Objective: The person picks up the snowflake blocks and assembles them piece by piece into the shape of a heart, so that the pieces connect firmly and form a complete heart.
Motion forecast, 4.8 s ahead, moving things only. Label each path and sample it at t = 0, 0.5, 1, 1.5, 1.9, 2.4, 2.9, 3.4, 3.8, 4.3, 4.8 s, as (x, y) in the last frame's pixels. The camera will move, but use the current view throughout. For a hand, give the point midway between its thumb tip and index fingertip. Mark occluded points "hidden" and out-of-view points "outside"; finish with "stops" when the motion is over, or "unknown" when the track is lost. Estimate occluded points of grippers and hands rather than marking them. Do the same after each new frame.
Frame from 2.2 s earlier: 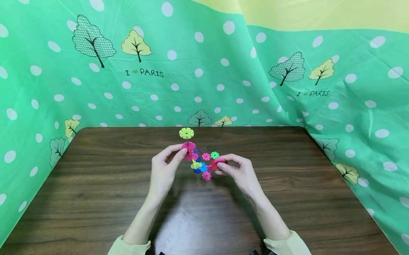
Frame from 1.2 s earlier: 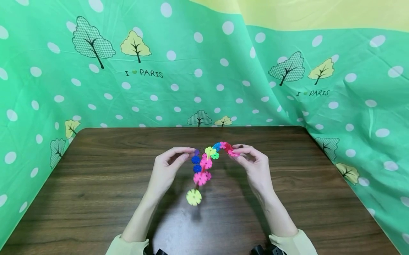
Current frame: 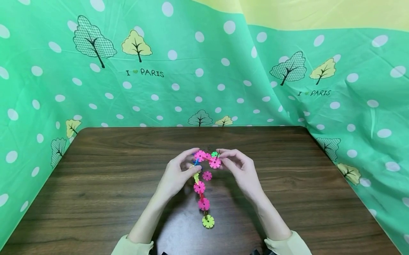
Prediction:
multicolored snowflake block chain: (197, 179) (202, 176) (200, 186) (190, 185) (184, 183) (179, 181) (178, 181) (182, 182) stops
pink snowflake block: (207, 176) (207, 176) (207, 176) (207, 176) (207, 176) (207, 176) (206, 176) (209, 171) (210, 155) (205, 143) (201, 149)
left hand: (209, 159) (209, 160) (215, 167) (210, 166) (204, 163) (199, 161) (197, 160) (201, 161) (203, 162) stops
right hand: (230, 159) (227, 161) (221, 168) (219, 170) (218, 170) (214, 175) (214, 177) (218, 171) (220, 154) (217, 143) (212, 147)

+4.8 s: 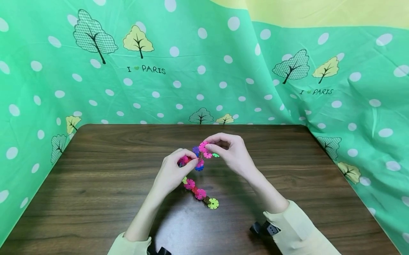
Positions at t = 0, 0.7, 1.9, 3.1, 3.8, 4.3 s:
multicolored snowflake block chain: (185, 181) (187, 182) (183, 182) (176, 180) (173, 180) (178, 181)
pink snowflake block: (204, 147) (205, 150) (199, 151) (190, 146) (188, 145) (193, 147)
dark blue snowflake block: (199, 169) (199, 169) (199, 169) (199, 169) (199, 166) (207, 157)
left hand: (207, 161) (209, 156) (209, 160) (200, 152) (197, 152) (202, 154)
right hand: (214, 145) (214, 148) (208, 150) (205, 166) (207, 168) (215, 156)

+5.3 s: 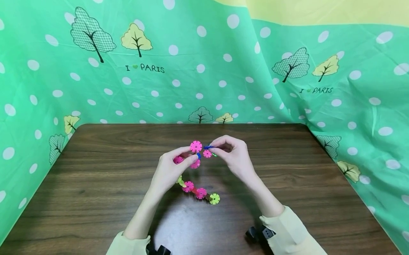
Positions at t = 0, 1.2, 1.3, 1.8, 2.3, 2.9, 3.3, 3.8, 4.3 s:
multicolored snowflake block chain: (182, 183) (181, 185) (180, 185) (180, 187) (180, 189) (180, 183) (182, 187) (171, 183) (156, 178)
pink snowflake block: (196, 147) (194, 149) (194, 149) (194, 151) (194, 151) (190, 148) (186, 152) (175, 147) (155, 140)
dark blue snowflake block: (208, 147) (203, 150) (202, 150) (202, 151) (201, 152) (198, 148) (193, 149) (182, 144) (162, 136)
left hand: (206, 154) (202, 151) (201, 152) (202, 153) (203, 153) (198, 150) (195, 151) (182, 145) (162, 138)
right hand: (219, 149) (213, 153) (212, 153) (212, 154) (210, 155) (208, 150) (205, 148) (219, 143) (225, 145)

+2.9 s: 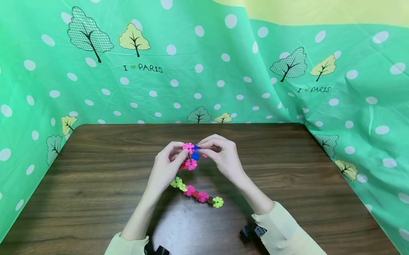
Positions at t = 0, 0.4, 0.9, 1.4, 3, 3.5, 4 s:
multicolored snowflake block chain: (179, 183) (181, 186) (169, 183) (154, 178) (175, 180) (185, 182) (190, 183)
pink snowflake block: (189, 148) (185, 152) (174, 147) (154, 140) (168, 146) (179, 151) (186, 154)
dark blue snowflake block: (196, 148) (192, 149) (181, 144) (160, 136) (174, 141) (185, 145) (193, 149)
green snowflake block: (214, 152) (214, 152) (214, 152) (214, 152) (214, 152) (217, 150) (211, 139)
left hand: (197, 150) (194, 151) (181, 145) (160, 138) (175, 145) (187, 150) (195, 154)
right hand: (206, 150) (203, 148) (218, 142) (224, 145) (225, 153) (227, 149) (221, 139)

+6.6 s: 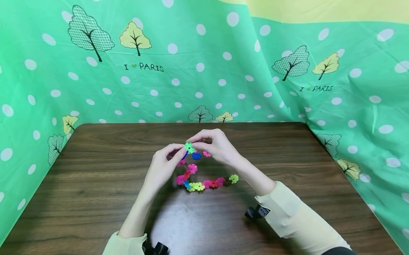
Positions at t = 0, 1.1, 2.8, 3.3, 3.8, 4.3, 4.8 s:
pink snowflake block: (183, 160) (172, 162) (174, 163) (175, 163) (180, 165) stops
dark blue snowflake block: (185, 155) (176, 155) (177, 155) (179, 157) (184, 158) stops
green snowflake block: (190, 147) (181, 148) (183, 148) (185, 149) (189, 150) stops
pink snowflake block: (206, 154) (206, 154) hidden (213, 144) (204, 147) (200, 147) (198, 149)
left hand: (195, 150) (187, 150) (188, 150) (191, 151) (195, 152) stops
right hand: (198, 145) (212, 148) unknown

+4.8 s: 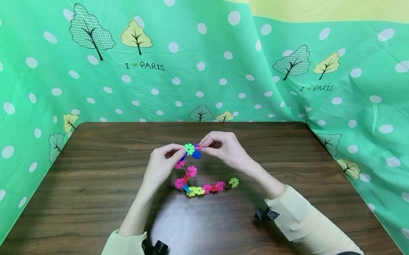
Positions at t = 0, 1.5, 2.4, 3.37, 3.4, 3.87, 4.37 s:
multicolored snowflake block chain: (190, 190) (187, 182) (188, 185) (185, 189) stops

